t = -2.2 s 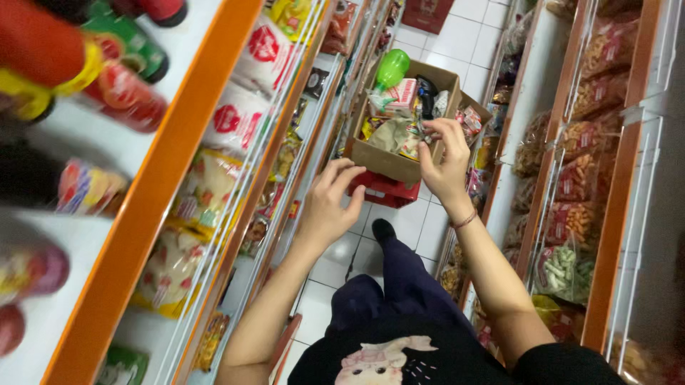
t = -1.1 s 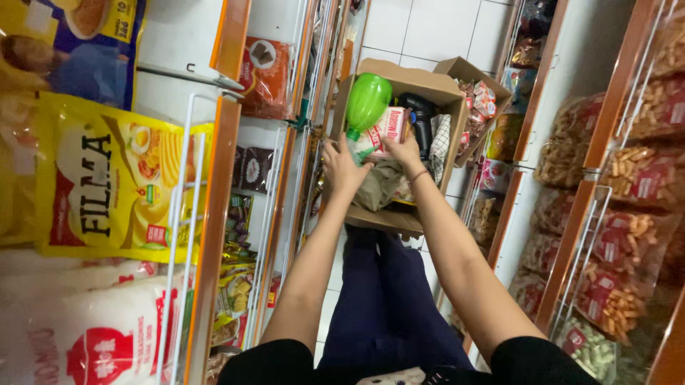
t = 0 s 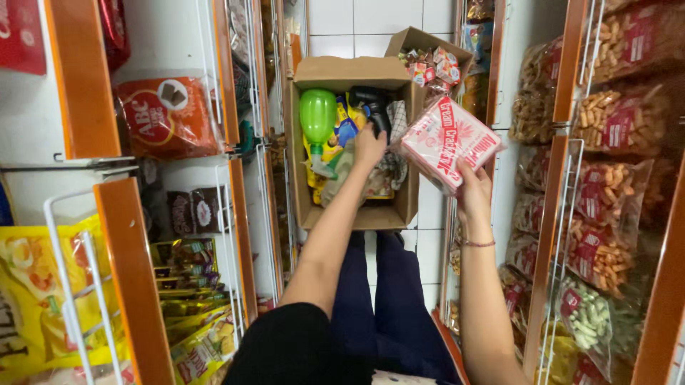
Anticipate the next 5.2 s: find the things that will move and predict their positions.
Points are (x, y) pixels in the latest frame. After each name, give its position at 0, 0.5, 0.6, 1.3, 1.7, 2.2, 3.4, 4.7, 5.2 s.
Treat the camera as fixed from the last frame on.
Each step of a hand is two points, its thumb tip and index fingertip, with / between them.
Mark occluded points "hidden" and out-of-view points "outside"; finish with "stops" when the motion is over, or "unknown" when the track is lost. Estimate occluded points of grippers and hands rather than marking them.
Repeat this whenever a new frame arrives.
red and white cream crackers pack: (448, 143) (442, 152) (431, 155) (424, 219) (455, 237) (441, 232) (465, 194) hidden hidden
black barcode scanner: (370, 107) (371, 110) (368, 108) (320, 163) (336, 246) (410, 354) (366, 130) hidden hidden
left hand: (385, 129)/(373, 119) (388, 128)/(368, 117) (385, 132)/(375, 120) (379, 214)/(348, 169) (383, 285)/(369, 267) outside/(423, 371) (386, 146)/(363, 129) unknown
right hand: (461, 161)/(460, 153) (466, 172)/(471, 155) (463, 173)/(453, 158) (501, 239)/(459, 180) (490, 270)/(491, 192) (481, 274)/(463, 201) (454, 231)/(496, 191) unknown

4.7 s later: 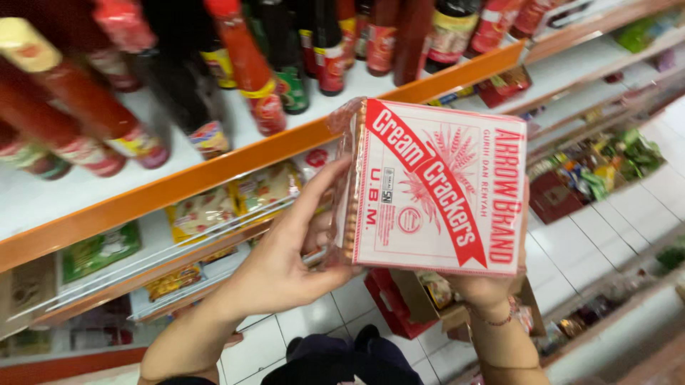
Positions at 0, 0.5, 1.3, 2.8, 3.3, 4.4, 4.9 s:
red and white cream crackers pack: (433, 187) outside hidden hidden hidden hidden hidden
left hand: (356, 272)/(343, 161) outside unknown
right hand: (436, 260)/(501, 186) (109, 229)/(205, 121) unknown

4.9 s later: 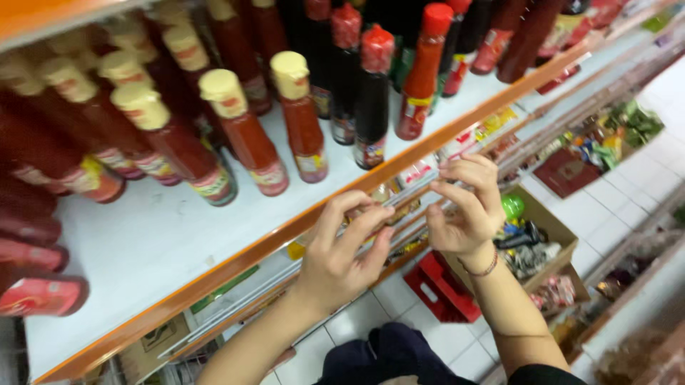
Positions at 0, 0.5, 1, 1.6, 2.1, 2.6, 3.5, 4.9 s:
black barcode scanner: (524, 235) (524, 235) (524, 235) (535, 233) (516, 234) (520, 232) (529, 257) (529, 257)
pale green cloth: hidden (481, 245) (481, 245) (481, 245) (481, 245) (481, 245) (494, 244) (511, 245)
black and white checkered cloth: (530, 259) (530, 259) (530, 259) (530, 259) (545, 247) (547, 242) (571, 214) (571, 214)
left hand: (387, 230)/(386, 210) (502, 251)/(507, 240) (520, 248)/(522, 239) (514, 246)/(536, 227) (504, 253)/(513, 228) (512, 254)/(523, 232) (509, 260)/(513, 250) (505, 248)/(502, 240)
right hand: (428, 200)/(437, 184) (547, 251)/(549, 244) (590, 262)/(591, 257) (547, 254)/(567, 242) (561, 247)/(565, 245) (550, 240)/(551, 241) (510, 228)/(520, 218) (517, 226)/(519, 219)

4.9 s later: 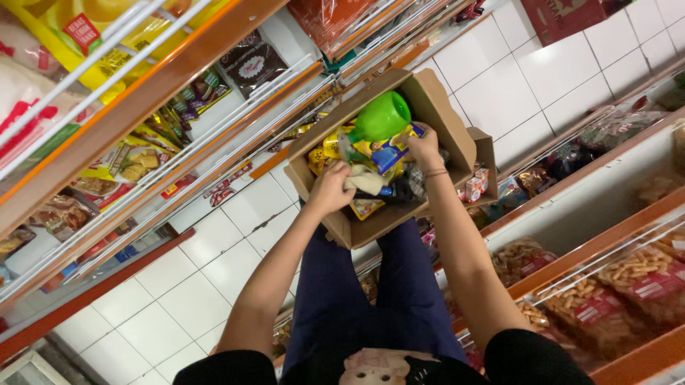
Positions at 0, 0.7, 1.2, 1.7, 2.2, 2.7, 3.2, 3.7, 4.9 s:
yellow Blue Band margarine pouch: (391, 150) (415, 175) (457, 227) (503, 211) (633, 189) (549, 190) (536, 180) (538, 144) (544, 218)
pale green cloth: (364, 181) (358, 114) (411, 160) (517, 169) (494, 234) (451, 80) (496, 272) (599, 239) (421, 136)
left hand: (351, 187)/(350, 175) (380, 170)/(366, 129) (403, 279)/(419, 208) (494, 277)/(540, 212) (456, 293)/(514, 290) (470, 269)/(477, 229) (474, 374)/(489, 328) (588, 342)/(587, 331) (409, 157)/(419, 135)
right hand: (395, 139)/(406, 124) (425, 225)/(447, 176) (539, 184)/(471, 153) (614, 242)/(561, 143) outside (628, 253)/(626, 136) (641, 198)/(587, 158) (657, 252)/(589, 169) (581, 244)/(585, 219)

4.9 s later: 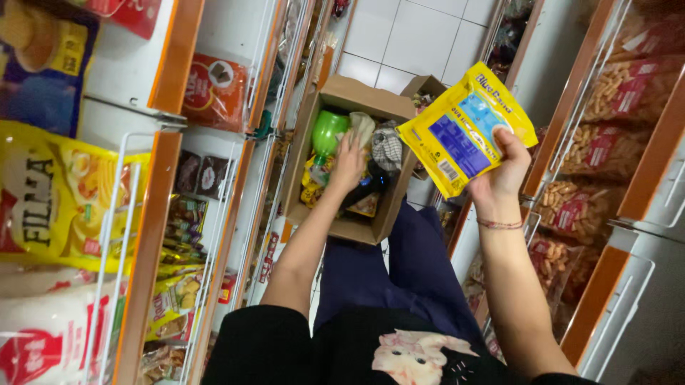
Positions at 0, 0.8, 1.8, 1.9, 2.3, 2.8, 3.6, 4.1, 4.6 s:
yellow Blue Band margarine pouch: (468, 129) (476, 155) (453, 153) (416, 123) (416, 130) (410, 116) (426, 117) (443, 102) (450, 154)
pale green cloth: (361, 130) hidden hidden hidden hidden hidden hidden hidden (343, 164)
black and white checkered cloth: (387, 147) (396, 128) (408, 169) (450, 215) (403, 205) (298, 230) (401, 246) (390, 160) (383, 124)
left hand: (363, 152)/(357, 132) (379, 144)/(382, 125) (441, 198)/(423, 135) (456, 215)/(489, 189) (440, 220)/(445, 174) (345, 220)/(346, 162) (416, 208)/(409, 169) (396, 162)/(387, 134) (387, 138)/(362, 132)
right hand: (502, 130)/(493, 109) (494, 158)/(491, 150) (480, 136)/(425, 122) (491, 110)/(418, 118) (474, 116)/(400, 110) (474, 132)/(464, 100) (438, 133)/(387, 114) (468, 90)/(407, 85) (492, 129)/(457, 123)

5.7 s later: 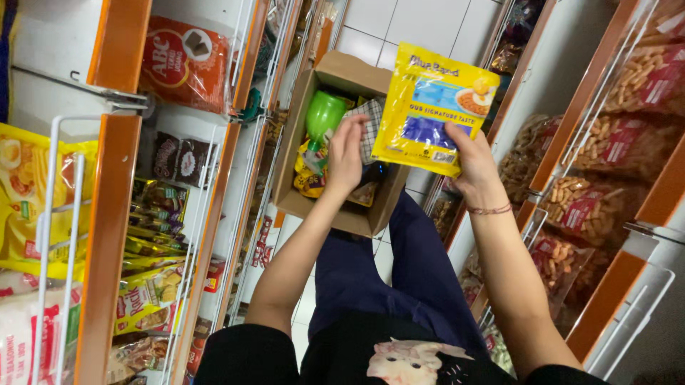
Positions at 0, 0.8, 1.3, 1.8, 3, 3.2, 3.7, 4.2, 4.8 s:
black barcode scanner: (374, 172) (365, 171) (400, 214) (408, 215) (338, 137) stops
yellow Blue Band margarine pouch: (435, 110) (444, 118) (437, 94) (440, 66) (378, 78) (310, 93) (82, 120) (59, 59) outside
black and white checkered cloth: (367, 124) (367, 155) stops
left hand: (364, 131)/(368, 123) (372, 194)/(354, 174) (405, 259)/(393, 220) (419, 259)/(402, 217) (426, 178)/(361, 107) (349, 163)/(291, 105) (167, 222)/(64, 184) (51, 183)/(6, 192) (16, 154)/outside
right hand: (448, 125)/(439, 112) (446, 137)/(445, 122) (469, 110)/(444, 97) (474, 83)/(445, 72) (468, 158)/(395, 88) (380, 184)/(367, 60) (191, 121)/(139, 70) (103, 28)/outside outside

